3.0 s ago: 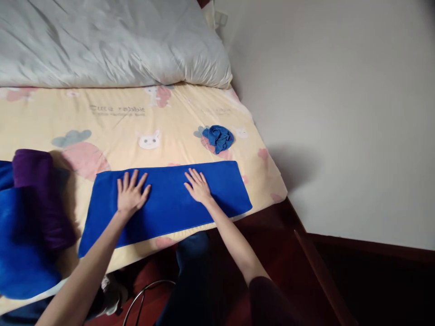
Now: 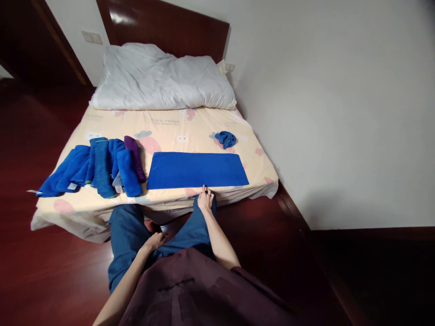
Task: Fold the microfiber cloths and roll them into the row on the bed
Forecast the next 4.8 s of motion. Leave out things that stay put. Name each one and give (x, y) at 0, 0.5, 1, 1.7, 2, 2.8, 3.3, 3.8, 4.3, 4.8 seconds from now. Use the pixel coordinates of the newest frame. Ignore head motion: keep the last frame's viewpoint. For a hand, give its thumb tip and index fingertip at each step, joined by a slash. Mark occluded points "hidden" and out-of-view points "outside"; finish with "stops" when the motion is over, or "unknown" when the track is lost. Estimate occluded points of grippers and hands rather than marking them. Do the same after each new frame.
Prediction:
blue microfiber cloth: (197, 169) (197, 169) (201, 171) (202, 171) (203, 171) (207, 158) (184, 141) (177, 155) (181, 183) (177, 203)
left hand: (166, 237)/(169, 235) (185, 200)/(186, 200) (200, 154)/(201, 153) (203, 150)/(201, 151) (204, 150)/(202, 151) (195, 116)/(193, 122) (144, 86)/(141, 96) (127, 112)/(123, 110) (123, 172)/(125, 166) (136, 157)/(136, 154)
right hand: (202, 194)/(204, 186) (202, 198)/(202, 184) (202, 196)/(202, 185) (204, 195)/(204, 187) (203, 193)/(204, 188) (234, 163)/(236, 162) (239, 126)/(242, 127) (223, 133)/(231, 130) (232, 188)/(233, 181) (223, 168)/(226, 164)

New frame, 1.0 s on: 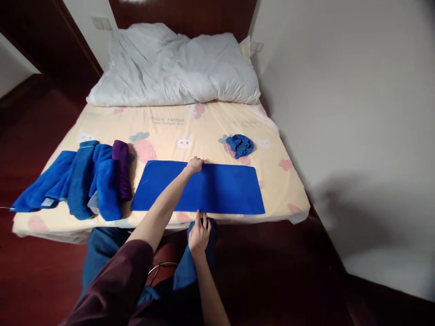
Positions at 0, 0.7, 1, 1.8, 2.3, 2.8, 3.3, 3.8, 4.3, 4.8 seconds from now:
blue microfiber cloth: (200, 187) (202, 186) (203, 186) (198, 187) (128, 191) (108, 222) (111, 283) (118, 295) (158, 145) (177, 180)
left hand: (201, 163)/(204, 162) (207, 157)/(205, 157) (208, 157)/(206, 158) (184, 121)/(182, 130) outside/(20, 99) outside outside (32, 222)/(57, 200) (86, 132)/(99, 124) (143, 202)/(144, 199)
right hand: (197, 222)/(198, 206) (199, 223)/(201, 210) (198, 220)/(201, 210) (239, 205)/(245, 197) (246, 177)/(257, 167) (197, 204)/(226, 180) (213, 319)/(223, 277) (208, 242)/(217, 225) (214, 158)/(224, 153) (195, 206)/(200, 206)

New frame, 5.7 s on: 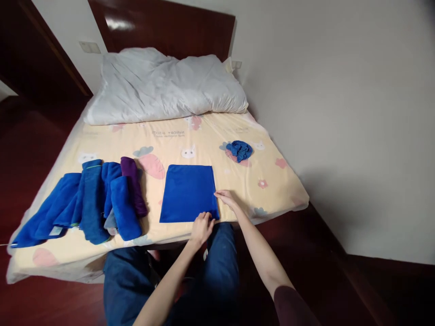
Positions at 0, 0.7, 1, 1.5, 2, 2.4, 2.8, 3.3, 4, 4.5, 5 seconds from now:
left hand: (212, 218)/(211, 218) (220, 218)/(224, 214) (213, 206)/(216, 204) (180, 177)/(175, 169) (169, 226)/(168, 213) (162, 225)/(174, 214) (163, 223)/(173, 214) (161, 229)/(170, 219) (164, 221)/(165, 221) stops
right hand: (214, 192)/(214, 193) (214, 167)/(216, 169) (208, 168)/(208, 164) (204, 172)/(207, 165) (217, 216)/(216, 206) (216, 222)/(209, 216) (219, 220)/(212, 214) (221, 223)/(212, 214) (220, 216)/(217, 212) (220, 210)/(219, 211) (220, 209)/(219, 210)

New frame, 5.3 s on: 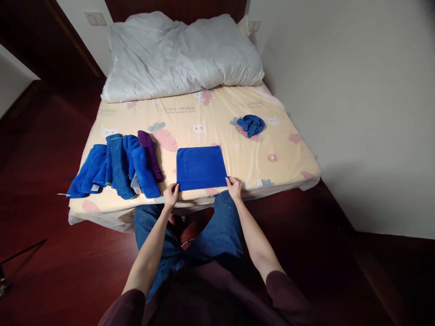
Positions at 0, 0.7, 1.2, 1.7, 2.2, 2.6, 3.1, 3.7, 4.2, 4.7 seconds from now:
right hand: (226, 178)/(226, 180) (226, 178)/(226, 180) (226, 178)/(227, 178) (227, 182)/(222, 181) (222, 187)/(219, 179) (226, 185)/(220, 178) (227, 185)/(222, 180) (225, 181)/(225, 180) stops

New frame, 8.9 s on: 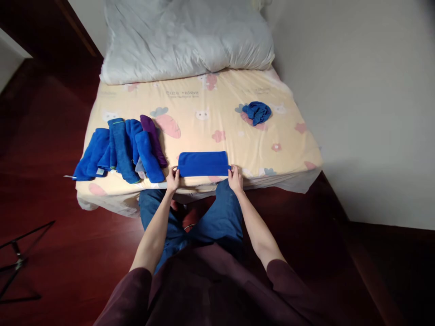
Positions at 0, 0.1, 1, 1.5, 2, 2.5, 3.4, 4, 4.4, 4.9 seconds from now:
left hand: (179, 170)/(178, 167) (178, 170)/(178, 167) (178, 170)/(178, 166) (178, 170)/(176, 167) (185, 177)/(189, 164) (183, 173)/(189, 165) (180, 169)/(178, 166) (180, 169)/(178, 167) (179, 168)/(177, 167) (197, 176)/(198, 165)
right hand: (230, 170)/(231, 166) (230, 170)/(230, 166) (229, 170)/(229, 166) (231, 169)/(231, 167) (224, 175)/(220, 165) (228, 173)/(221, 165) (229, 166)/(228, 166) (228, 165)/(227, 166) (230, 166)/(230, 165) (219, 173)/(216, 164)

